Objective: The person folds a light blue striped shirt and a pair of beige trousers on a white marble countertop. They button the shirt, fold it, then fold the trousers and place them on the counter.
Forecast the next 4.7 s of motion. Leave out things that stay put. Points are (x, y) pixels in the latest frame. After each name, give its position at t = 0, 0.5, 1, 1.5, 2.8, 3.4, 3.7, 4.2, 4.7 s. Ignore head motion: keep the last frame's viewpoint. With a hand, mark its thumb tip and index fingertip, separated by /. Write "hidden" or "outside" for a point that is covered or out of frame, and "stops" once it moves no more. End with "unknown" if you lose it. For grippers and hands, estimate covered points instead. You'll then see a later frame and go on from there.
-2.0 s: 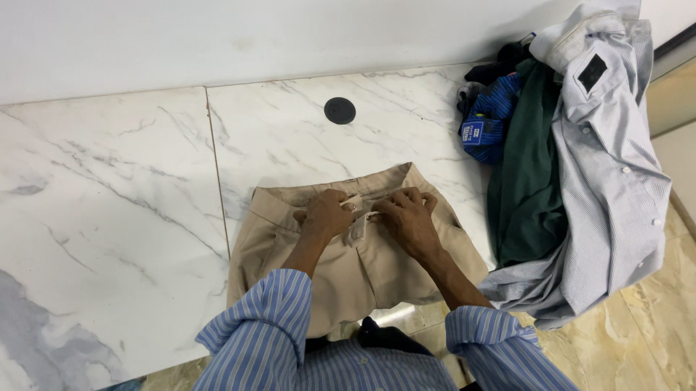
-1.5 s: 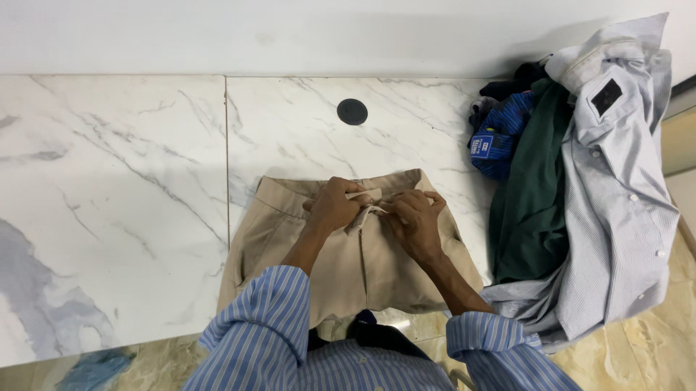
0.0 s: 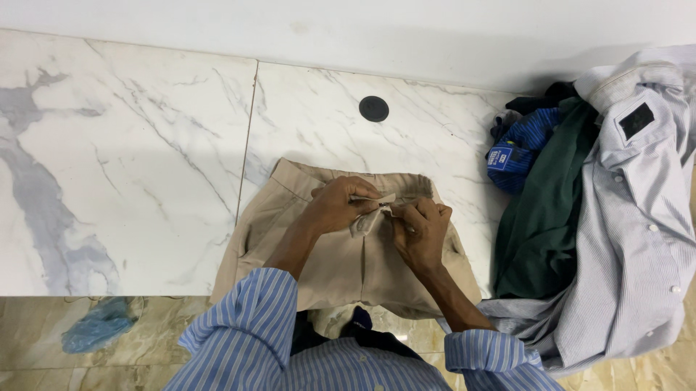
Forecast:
left hand: (378, 207)/(380, 198) (377, 210)/(384, 200) (384, 219)/(378, 201) (378, 211)/(367, 193) (363, 195)/(362, 200) (371, 202)/(364, 206) (366, 200)/(358, 207) (362, 196)/(360, 190) (369, 197)/(362, 188)
right hand: (395, 216)/(393, 214) (394, 215)/(395, 217) (387, 213)/(396, 203) (378, 211)/(382, 199) (387, 210)/(384, 196) (387, 206)/(389, 199) (380, 210)/(378, 199) (375, 222)/(371, 208) (373, 217)/(371, 200)

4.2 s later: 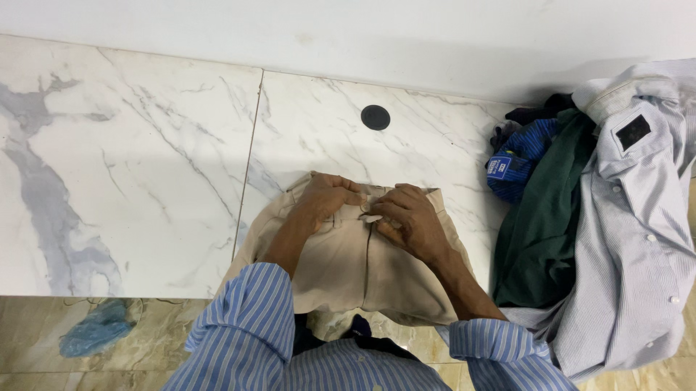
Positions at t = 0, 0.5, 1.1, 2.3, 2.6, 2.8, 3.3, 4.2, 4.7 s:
beige trousers: (352, 264) (350, 267) (352, 267) (353, 262) (358, 260) (357, 259) (358, 272) (372, 250) (379, 240)
left hand: (362, 202)/(359, 196) (368, 202)/(361, 193) (368, 215)/(366, 186) (361, 211)/(350, 192) (320, 208)/(307, 173) (303, 208)/(291, 168) (294, 212)/(283, 196) (300, 118)/(276, 118) (290, 87)/(278, 86)
right hand: (374, 227)/(370, 214) (372, 223)/(370, 206) (374, 209)/(374, 203) (375, 206)/(382, 201) (417, 216)/(440, 197) (420, 215)/(451, 193) (431, 214)/(441, 205) (457, 169)/(481, 151) (489, 132)/(508, 141)

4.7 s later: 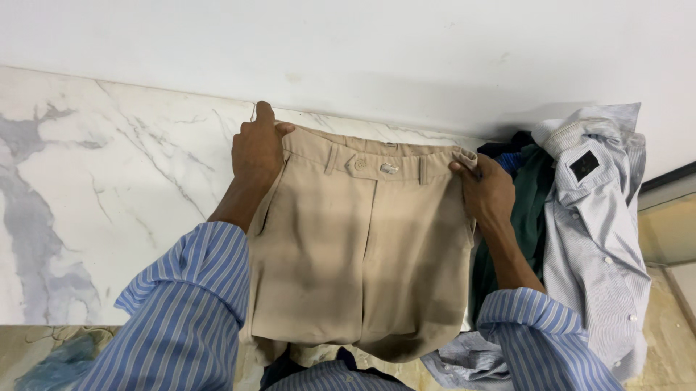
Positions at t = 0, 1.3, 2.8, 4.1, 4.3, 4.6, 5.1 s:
beige trousers: (359, 258) (359, 258) (329, 257) (368, 238) (385, 207) (419, 151) (319, 216)
left hand: (280, 121)/(269, 121) (298, 144)/(287, 132) (360, 123)/(352, 125) (227, 84)/(226, 87) (225, 89)/(224, 91) (209, 108)/(206, 109) (127, 169)/(129, 166)
right hand: (451, 162)/(468, 170) (452, 156)/(450, 158) (340, 270)/(362, 241) (439, 263)/(430, 247) (457, 200)/(463, 182) (486, 128)/(509, 106) (399, 262)/(417, 221)

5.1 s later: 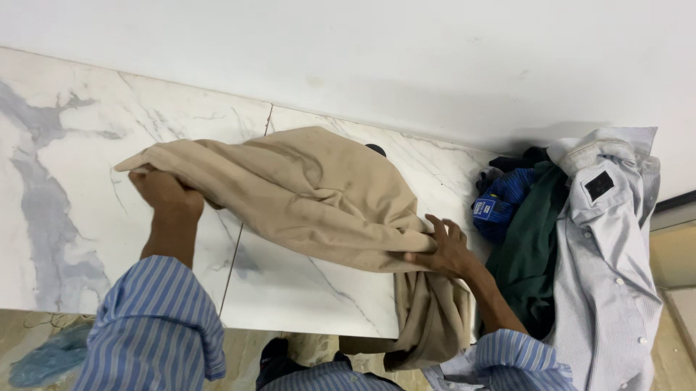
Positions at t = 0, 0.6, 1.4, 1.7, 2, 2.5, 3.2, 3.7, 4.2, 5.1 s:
beige trousers: (332, 212) (305, 212) (324, 178) (330, 197) (314, 191) (294, 198) (296, 200) (285, 200) (278, 204) (257, 211)
left hand: (144, 155)/(145, 151) (176, 183)/(179, 203) (202, 213)/(206, 216) (181, 213)/(185, 209) (145, 204)/(142, 202) (146, 208)/(109, 211) (273, 245)/(278, 220) (232, 223)/(209, 220) (249, 212)/(250, 190) (246, 214)/(229, 192)
right hand: (407, 261)/(426, 222) (391, 296)/(409, 251) (484, 165)/(480, 133) (443, 258)/(432, 227) (450, 265)/(455, 239) (424, 245)/(436, 244) (439, 246)/(452, 248) (435, 235)/(463, 230) (426, 238)/(441, 229) (442, 240)/(434, 221)

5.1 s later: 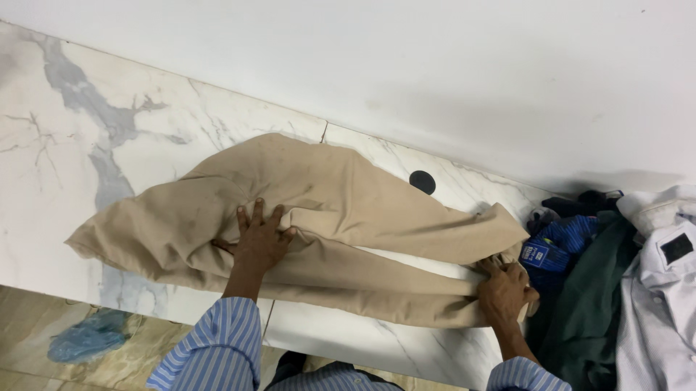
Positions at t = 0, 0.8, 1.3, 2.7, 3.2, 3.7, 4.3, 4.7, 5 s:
beige trousers: (304, 226) (247, 214) (242, 212) (266, 209) (268, 215) (265, 219) (236, 214) (241, 225) (248, 226)
left hand: (295, 228)/(281, 204) (221, 214)/(194, 180) (312, 224)/(318, 202) (334, 226)/(339, 197) (346, 236)/(346, 208) (342, 244)/(344, 213) (297, 205)/(295, 189) (210, 170)/(214, 159) (151, 158)/(148, 146)
right hand: (490, 284)/(484, 261) (503, 262)/(500, 270) (492, 263)/(498, 263) (485, 249)/(501, 234) (459, 247)/(474, 234) (452, 244)/(469, 220) (392, 213)/(409, 193) (342, 201)/(356, 181) (317, 193)/(330, 172)

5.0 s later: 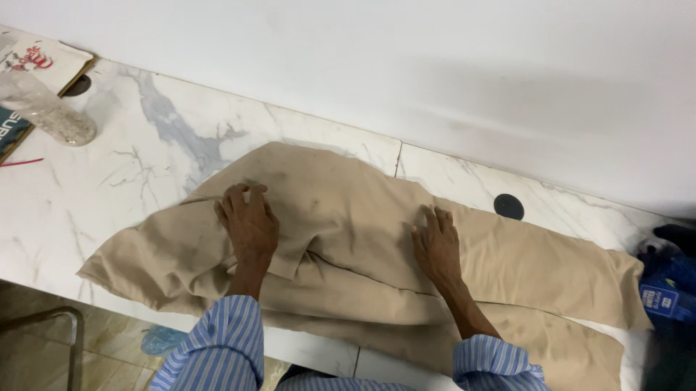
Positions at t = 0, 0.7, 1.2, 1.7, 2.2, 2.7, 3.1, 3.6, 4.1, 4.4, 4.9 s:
beige trousers: (348, 266) (350, 262) (352, 268) (358, 267) (338, 250) (346, 254) (352, 267) (353, 271) (355, 280) (351, 269) (348, 252)
left hand: (263, 202)/(261, 190) (215, 219)/(194, 209) (234, 228)/(226, 227) (241, 210)/(242, 223) (156, 143)/(160, 132) (218, 201)/(211, 166) (224, 216)/(210, 232) (236, 210)/(191, 175) (278, 218)/(270, 197) (243, 186)/(242, 168) (198, 157)/(167, 107)
right hand: (414, 231)/(427, 208) (370, 226)/(382, 201) (371, 225)/(383, 201) (371, 224)/(382, 201) (379, 221)/(395, 201) (379, 222)/(397, 202) (406, 229)/(419, 214) (395, 222)/(409, 216) (358, 219)/(365, 210) (352, 225)/(365, 202) (371, 227)/(397, 198)

